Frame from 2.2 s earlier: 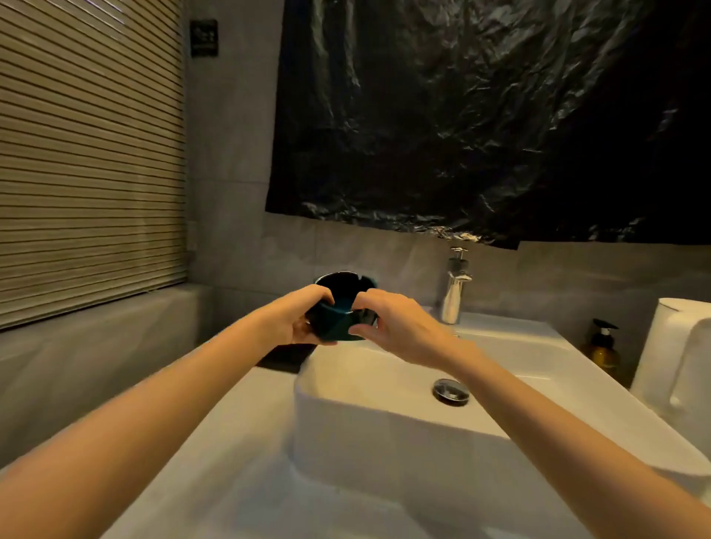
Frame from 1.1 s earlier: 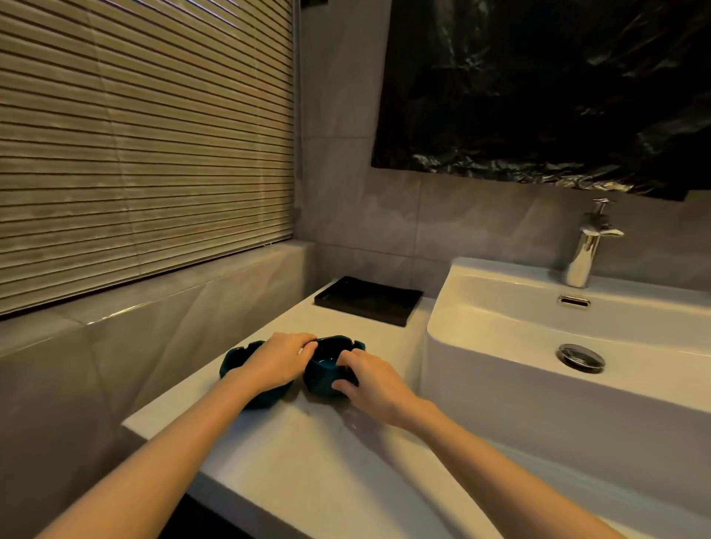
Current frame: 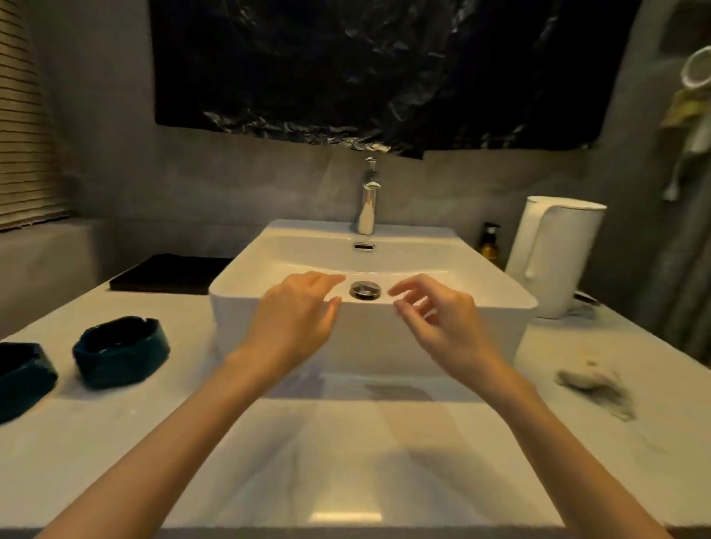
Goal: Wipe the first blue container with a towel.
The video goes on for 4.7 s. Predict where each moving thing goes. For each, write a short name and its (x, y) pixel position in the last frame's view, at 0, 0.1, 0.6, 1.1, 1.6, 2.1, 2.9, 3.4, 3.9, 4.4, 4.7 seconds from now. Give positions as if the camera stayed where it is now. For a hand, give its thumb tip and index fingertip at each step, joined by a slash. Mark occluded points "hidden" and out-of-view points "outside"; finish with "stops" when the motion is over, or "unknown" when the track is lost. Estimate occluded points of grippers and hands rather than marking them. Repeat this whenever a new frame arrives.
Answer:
teal faceted ashtray-like container: (20, 380) (20, 380) (20, 380) (20, 380) (20, 380) (20, 380) (6, 390) (55, 425) (59, 425) (60, 426) (49, 427)
cream spotted cloth: (597, 387) (597, 387) (590, 381) (510, 336) (301, 359) (182, 360) (121, 349) (45, 355) outside outside outside
left hand: (340, 295)/(345, 267) (383, 307)/(386, 286) (430, 329)/(425, 309) (479, 325)/(462, 282) (287, 310)/(300, 312) (142, 322)/(138, 300) outside (25, 417)/outside (63, 438)/(18, 377) (56, 439)/(13, 377) (60, 439)/(18, 384)
right hand: (391, 303)/(387, 293) (458, 319)/(453, 309) (584, 381)/(581, 365) (530, 285)/(513, 286) (340, 308)/(330, 297) (168, 306)/(172, 307) (124, 299)/(127, 301) (47, 336)/(43, 323) outside (30, 412)/outside (20, 402)/(40, 401)

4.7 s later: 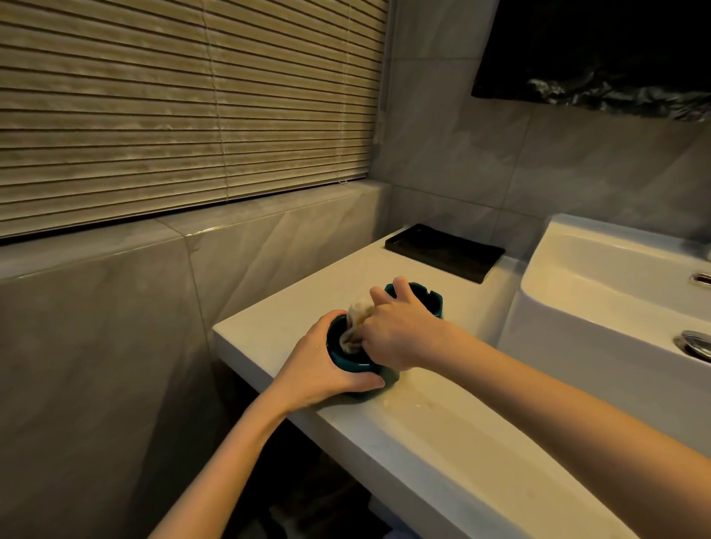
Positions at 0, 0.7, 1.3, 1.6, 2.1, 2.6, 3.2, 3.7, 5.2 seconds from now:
teal faceted ashtray-like container: (360, 359) (362, 357) (364, 357) (364, 358) (364, 358) (364, 359) (365, 357) (365, 356) (451, 234)
cream spotted cloth: (358, 323) (345, 340) (349, 346) (345, 338) (353, 348) (353, 341) (362, 353) (373, 343) (490, 246)
left hand: (380, 382)/(363, 322) (383, 380)/(354, 311) (382, 377)/(357, 313) (382, 377)/(357, 314) (379, 375)/(356, 316) (385, 379)/(355, 315) (385, 378)/(357, 315) (384, 381)/(361, 321) (437, 231)/(437, 193)
right hand: (357, 335)/(361, 337) (354, 350)/(331, 362) (358, 348)/(341, 349) (348, 334)/(339, 331) (353, 353)/(348, 366) (358, 336)/(357, 327) (351, 346)/(339, 362) (379, 324)/(368, 336) (470, 294)/(477, 264)

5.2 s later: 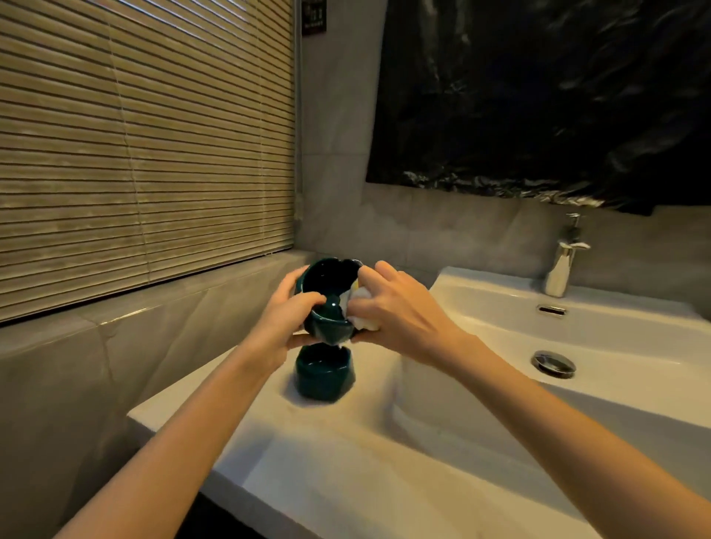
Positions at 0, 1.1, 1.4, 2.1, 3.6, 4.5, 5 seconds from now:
teal faceted ashtray-like container: (331, 300) (552, 314) (546, 309) (542, 319) (537, 303) (539, 316) (539, 313)
cream spotted cloth: (360, 307) (562, 350) (538, 340) (564, 342) (539, 338) (561, 334) (555, 351)
left hand: (322, 298)/(320, 269) (531, 313)/(536, 281) (523, 312)/(526, 279) (521, 317)/(528, 280) (522, 310)/(515, 289) (518, 322)/(517, 294) (518, 323)/(517, 295)
right hand: (351, 346)/(352, 322) (575, 359)/(559, 345) (540, 350)/(527, 339) (582, 348)/(558, 333) (548, 346)/(532, 330) (572, 344)/(552, 332) (561, 347)/(535, 333)

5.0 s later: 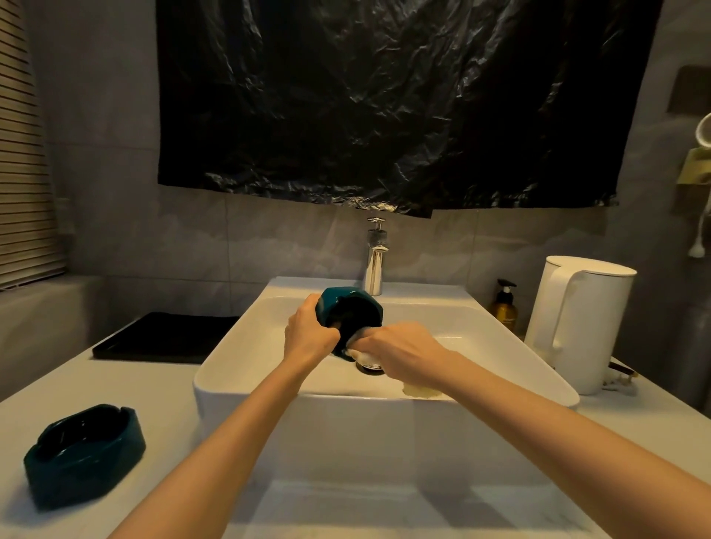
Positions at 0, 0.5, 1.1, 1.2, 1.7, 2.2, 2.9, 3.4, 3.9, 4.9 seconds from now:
cream spotted cloth: (364, 356) (373, 334) (367, 323) (366, 344) (369, 338) (342, 349) (357, 374) (346, 340) (357, 374) (344, 342)
left hand: (331, 333)/(329, 304) (345, 317)/(333, 302) (328, 322)/(328, 306) (325, 325)/(325, 308) (325, 321)/(319, 316) (323, 326)/(321, 308) (319, 329)/(320, 309) (321, 326)/(323, 314) (329, 309)/(331, 301) (323, 308)/(325, 302)
right hand: (368, 351)/(347, 341) (396, 362)/(384, 356) (389, 349)/(373, 338) (372, 352)/(357, 343) (362, 318)/(358, 304) (337, 333)/(326, 331) (341, 353)/(324, 348) (358, 353)/(344, 342) (338, 360)/(331, 340) (365, 356)/(337, 339)

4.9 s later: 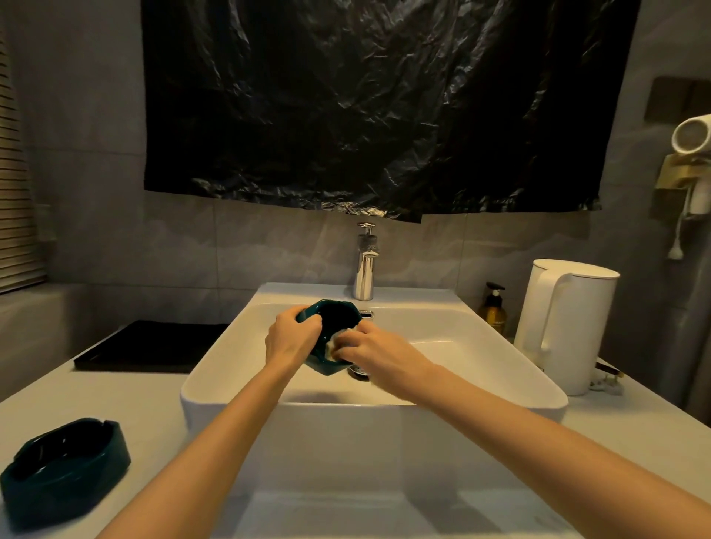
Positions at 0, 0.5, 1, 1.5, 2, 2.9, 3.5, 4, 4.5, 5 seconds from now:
teal faceted ashtray-like container: (330, 336) (333, 343) (332, 321) (339, 347) (332, 331) (343, 338) (339, 334) (338, 339) (342, 338) (344, 339)
cream spotted cloth: (336, 348) (347, 345) (350, 375) (340, 332) (340, 338) (346, 287) (345, 290) (351, 311) (356, 314) (360, 318)
left hand: (314, 314)/(316, 308) (321, 322)/(326, 321) (319, 306)/(317, 288) (327, 317)/(334, 304) (313, 309)/(318, 299) (338, 318)/(339, 305) (335, 318)/(333, 303) (333, 319)/(333, 308) (339, 320)/(338, 305) (341, 318)/(338, 302)
right hand: (356, 362)/(328, 346) (380, 363)/(356, 356) (328, 359)/(319, 337) (362, 351)/(339, 337) (355, 329)/(334, 326) (357, 314)/(340, 278) (363, 325)/(350, 285) (361, 318)/(347, 281) (357, 309)/(353, 304) (363, 312)/(358, 285)

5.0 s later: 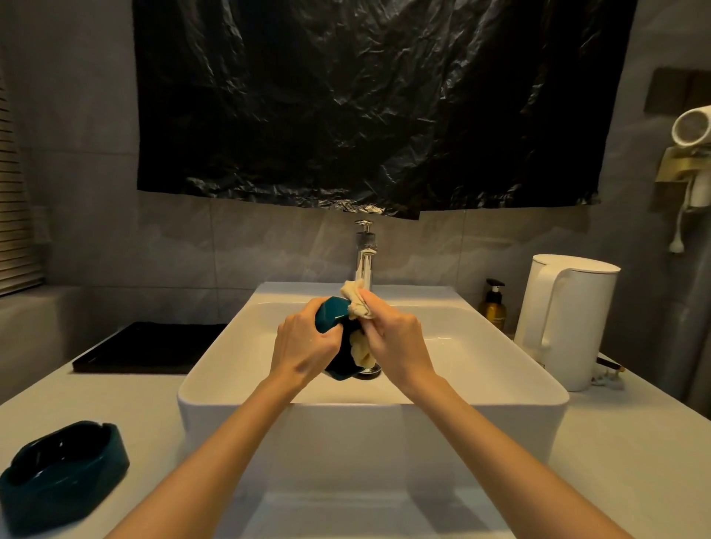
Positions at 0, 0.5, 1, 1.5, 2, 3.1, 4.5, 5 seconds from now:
teal faceted ashtray-like container: (342, 338) (343, 336) (336, 329) (336, 326) (343, 320) (337, 337) stops
cream spotted cloth: (358, 317) (347, 291) (349, 289) (351, 285) (368, 289) (342, 291) (334, 285) (342, 294)
left hand: (339, 317)/(335, 301) (335, 317)/(338, 298) (330, 311)/(331, 295) (332, 312)/(330, 285) (338, 323)/(337, 289) (330, 328)/(328, 314) (323, 322)/(323, 314) (325, 326)/(321, 317)
right hand: (361, 310)/(355, 283) (354, 306)/(343, 280) (357, 305)/(354, 271) (357, 302)/(352, 270) (364, 301)/(352, 281) (337, 334)/(320, 299) (331, 314)/(315, 302) (346, 336)/(331, 294)

